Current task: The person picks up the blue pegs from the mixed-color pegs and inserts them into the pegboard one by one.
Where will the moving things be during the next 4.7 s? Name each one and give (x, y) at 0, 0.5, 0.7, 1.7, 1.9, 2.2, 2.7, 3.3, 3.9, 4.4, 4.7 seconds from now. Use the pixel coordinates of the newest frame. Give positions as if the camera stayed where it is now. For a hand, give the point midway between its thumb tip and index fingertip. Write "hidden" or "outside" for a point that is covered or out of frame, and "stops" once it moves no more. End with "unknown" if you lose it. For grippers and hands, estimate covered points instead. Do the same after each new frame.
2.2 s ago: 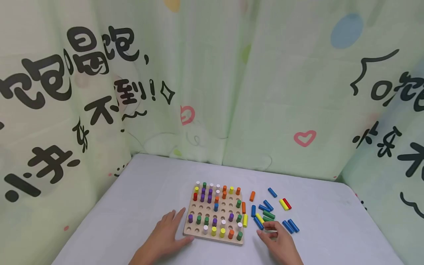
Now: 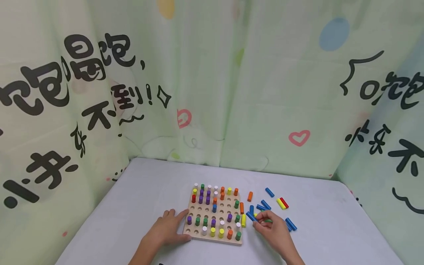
blue wooden peg: (251, 216) (243, 214) (239, 213) (211, 207) (208, 205) (203, 205) (198, 204) (194, 205) stops
right hand: (259, 219) (252, 216) (248, 215) (221, 207) (218, 205) (213, 205) (208, 202) (204, 202) stops

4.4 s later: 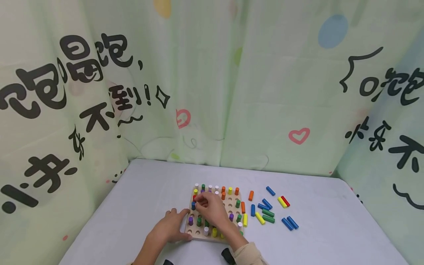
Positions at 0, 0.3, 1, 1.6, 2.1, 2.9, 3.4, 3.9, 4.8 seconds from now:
right hand: (202, 201) (205, 203) (224, 206) (242, 202) (254, 202) (259, 209) stops

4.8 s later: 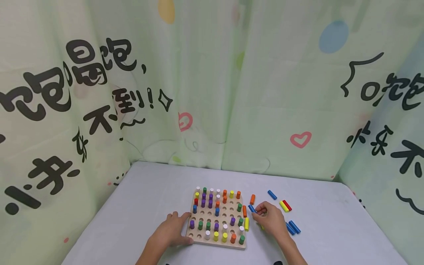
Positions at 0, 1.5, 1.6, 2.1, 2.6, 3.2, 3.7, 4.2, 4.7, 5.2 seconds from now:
blue wooden peg: (252, 209) (230, 203) (229, 202) (221, 203) (215, 204) (208, 207) (203, 210) stops
right hand: (259, 211) (238, 206) (236, 205) (229, 205) (224, 205) (218, 204) (213, 205) (210, 205) (210, 205) (218, 207)

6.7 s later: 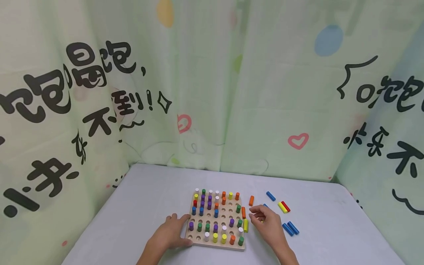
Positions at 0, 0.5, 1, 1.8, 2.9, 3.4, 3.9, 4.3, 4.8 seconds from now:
blue wooden peg: hidden (261, 212) (261, 212) (263, 212) (264, 210) (262, 207) (254, 206) (247, 206) (239, 206)
right hand: (254, 211) (263, 212) (268, 210) (272, 210) (271, 211) (269, 208) (260, 207) (253, 206) (245, 207)

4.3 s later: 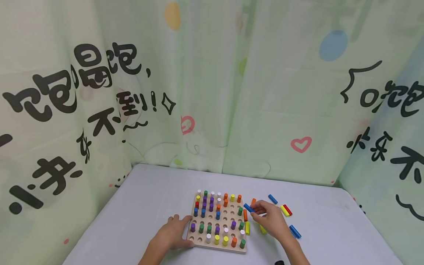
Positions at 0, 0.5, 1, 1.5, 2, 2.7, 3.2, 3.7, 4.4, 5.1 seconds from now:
blue wooden peg: (248, 208) (241, 208) (231, 208) (223, 209) (216, 211) (212, 215) stops
right hand: (255, 209) (247, 209) (237, 209) (231, 210) (225, 207) (219, 209) (215, 209) (222, 208) (242, 204) (262, 203)

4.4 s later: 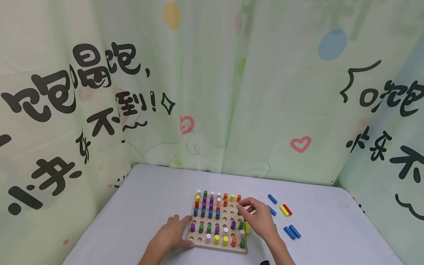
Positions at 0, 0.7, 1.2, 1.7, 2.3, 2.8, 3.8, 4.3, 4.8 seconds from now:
blue wooden peg: (272, 211) (272, 211) (272, 211) (272, 211) (271, 211) (271, 211) (269, 210) (263, 208) (251, 209)
right hand: (242, 204) (262, 202) (272, 207) (278, 211) (279, 211) (278, 211) (277, 212) (270, 208) (260, 209)

